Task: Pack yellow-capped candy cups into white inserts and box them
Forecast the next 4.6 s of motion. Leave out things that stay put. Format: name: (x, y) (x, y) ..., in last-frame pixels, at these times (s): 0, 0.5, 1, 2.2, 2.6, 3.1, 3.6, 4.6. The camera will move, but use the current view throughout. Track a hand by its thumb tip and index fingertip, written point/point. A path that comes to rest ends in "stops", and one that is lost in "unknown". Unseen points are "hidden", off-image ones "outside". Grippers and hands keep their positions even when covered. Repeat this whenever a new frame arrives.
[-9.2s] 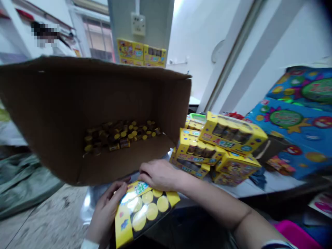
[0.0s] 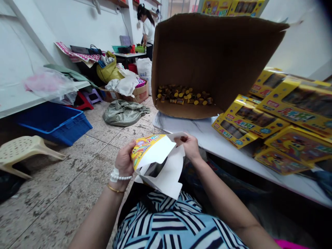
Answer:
yellow folding carton with white flaps: (158, 161) (160, 175) (166, 169) (164, 166) (161, 167) (162, 166) (161, 168) (155, 168)
left hand: (140, 141)/(144, 145) (150, 138)/(150, 136) (153, 141)/(152, 140) (160, 160)/(157, 162) (164, 166)/(162, 161) (169, 176)/(165, 154) (167, 177)/(167, 158) (124, 173)/(120, 158)
right hand: (176, 140)/(175, 142) (190, 180)/(173, 167) (183, 166)/(180, 155) (187, 162)/(179, 154) (175, 165)/(175, 155) (176, 169)/(174, 151) (168, 167)/(176, 148) (163, 172)/(164, 155)

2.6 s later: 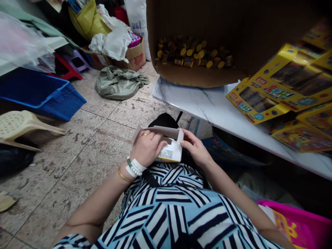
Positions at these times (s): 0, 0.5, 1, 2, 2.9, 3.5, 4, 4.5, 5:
yellow folding carton with white flaps: (162, 144) (163, 143) (162, 145) (155, 145) (152, 150) (153, 151) (152, 154) (156, 152) (160, 151)
left hand: (166, 143)/(163, 137) (171, 153)/(166, 130) (169, 154)/(169, 135) (118, 153)/(109, 137) (142, 139)/(140, 136) (141, 142)/(138, 129) unknown
right hand: (179, 142)/(178, 130) (180, 146)/(177, 127) (170, 143)/(179, 123) (164, 149)/(166, 131) (161, 153)/(159, 138) (161, 153)/(160, 140) (170, 142)/(166, 140) (174, 167)/(169, 132) (183, 170)/(183, 151)

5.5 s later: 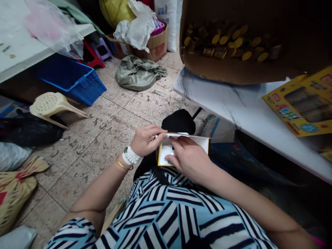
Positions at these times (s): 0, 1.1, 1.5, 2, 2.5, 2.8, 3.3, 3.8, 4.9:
yellow folding carton with white flaps: (182, 149) (182, 147) (181, 151) (182, 143) (181, 147) (178, 146) (178, 141) (177, 143) (176, 147)
left hand: (165, 134)/(167, 135) (163, 139)/(165, 136) (164, 153)/(169, 147) (172, 139)/(169, 134) (170, 134)/(169, 138) (162, 133)/(160, 140) (167, 137)/(166, 129) (165, 139)/(162, 126) (165, 147)/(166, 131)
right hand: (167, 156)/(167, 141) (168, 151)/(174, 145) (172, 159)/(175, 155) (174, 168)/(173, 153) (174, 166)/(165, 159) (172, 165)/(166, 155) (183, 160)/(180, 152) (181, 161)/(179, 148) (184, 141)/(187, 130)

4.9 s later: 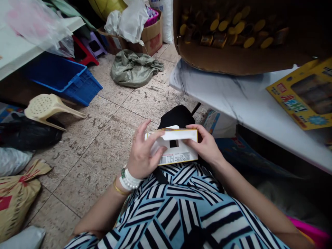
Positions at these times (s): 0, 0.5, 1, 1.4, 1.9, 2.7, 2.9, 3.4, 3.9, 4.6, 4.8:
left hand: (162, 146)/(163, 130) (178, 157)/(170, 151) (175, 153)/(172, 151) (173, 151)/(172, 144) (156, 132)/(159, 126) (162, 142)/(166, 136) (164, 132)/(164, 123) (167, 125)/(171, 126) (167, 141)/(165, 138) (168, 148)/(162, 149) (167, 147)/(165, 144)
right hand: (183, 139)/(186, 127) (181, 139)/(185, 135) (178, 145)/(177, 135) (183, 155)/(176, 135) (174, 142)/(167, 122) (175, 146)/(173, 120) (175, 146)/(172, 124) (182, 142)/(178, 131) (182, 137)/(177, 130) (176, 148)/(172, 129) (175, 151)/(169, 129)

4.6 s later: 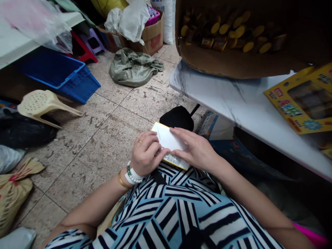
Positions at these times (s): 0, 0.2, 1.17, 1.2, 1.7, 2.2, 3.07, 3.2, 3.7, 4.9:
yellow folding carton with white flaps: (170, 145) (168, 146) (170, 145) (170, 145) (169, 144) (170, 144) (170, 145) (171, 145) (167, 147) (205, 48)
left hand: (166, 149)/(161, 151) (165, 148)/(163, 145) (160, 151)/(157, 154) (161, 151)/(159, 153) (167, 149)/(167, 144) (167, 150)/(169, 145) (168, 150)/(170, 142) (169, 154)/(171, 147) (156, 143)/(155, 135) (160, 89)/(162, 60)
right hand: (174, 150)/(171, 130) (173, 153)/(168, 130) (173, 150)/(171, 128) (173, 149)/(171, 129) (178, 144)/(168, 132) (178, 141)/(170, 128) (186, 147)/(170, 134) (187, 148)/(173, 136) (181, 152)/(173, 142) (224, 108)/(290, 56)

